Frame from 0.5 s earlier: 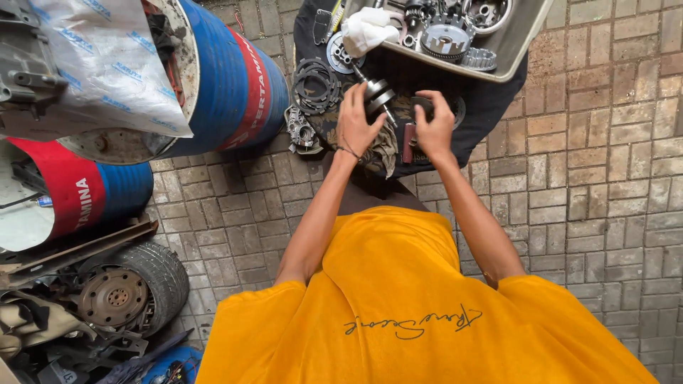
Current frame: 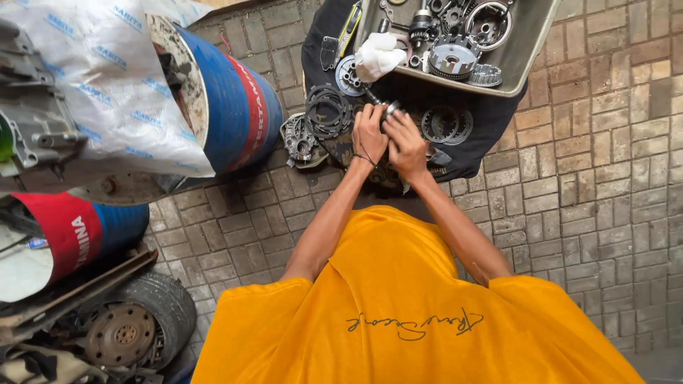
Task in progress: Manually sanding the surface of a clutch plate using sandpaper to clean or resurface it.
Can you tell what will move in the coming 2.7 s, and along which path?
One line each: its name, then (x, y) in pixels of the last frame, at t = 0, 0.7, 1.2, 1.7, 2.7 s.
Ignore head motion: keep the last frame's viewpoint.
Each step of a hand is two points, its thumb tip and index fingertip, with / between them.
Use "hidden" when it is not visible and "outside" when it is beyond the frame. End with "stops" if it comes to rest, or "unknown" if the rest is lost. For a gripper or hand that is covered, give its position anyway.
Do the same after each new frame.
right hand: (391, 132)/(383, 122) (409, 122)/(403, 104) (410, 122)/(405, 103) (409, 122)/(402, 101) (403, 121)/(394, 105)

